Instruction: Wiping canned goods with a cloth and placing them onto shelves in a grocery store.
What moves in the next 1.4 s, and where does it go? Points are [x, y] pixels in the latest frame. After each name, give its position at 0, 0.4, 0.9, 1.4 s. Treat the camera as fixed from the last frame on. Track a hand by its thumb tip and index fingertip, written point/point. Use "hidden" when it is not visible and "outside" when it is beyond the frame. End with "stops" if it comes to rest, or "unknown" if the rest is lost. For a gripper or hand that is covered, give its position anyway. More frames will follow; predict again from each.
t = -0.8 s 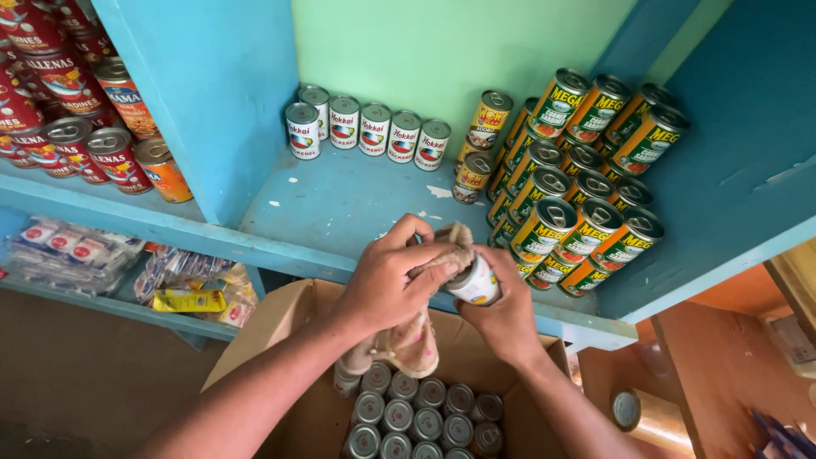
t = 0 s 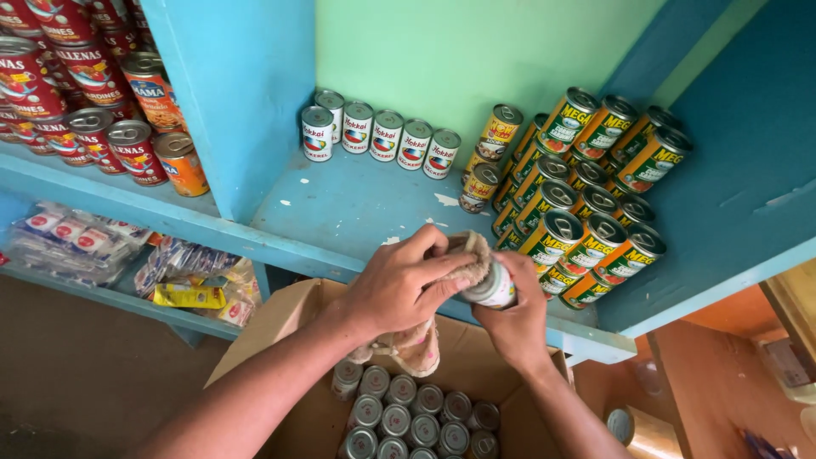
white labeled can: [491, 284] [490, 281] [494, 278] [459, 285]
beige wiping cloth: [421, 321] [421, 322] [407, 349] [390, 318]
left hand: [467, 280]/[477, 261] [468, 271]/[466, 260] [472, 290]/[471, 294] [426, 246]/[423, 245]
right hand: [474, 298]/[490, 255] [477, 300]/[485, 254] [481, 305]/[502, 258] [459, 319]/[466, 264]

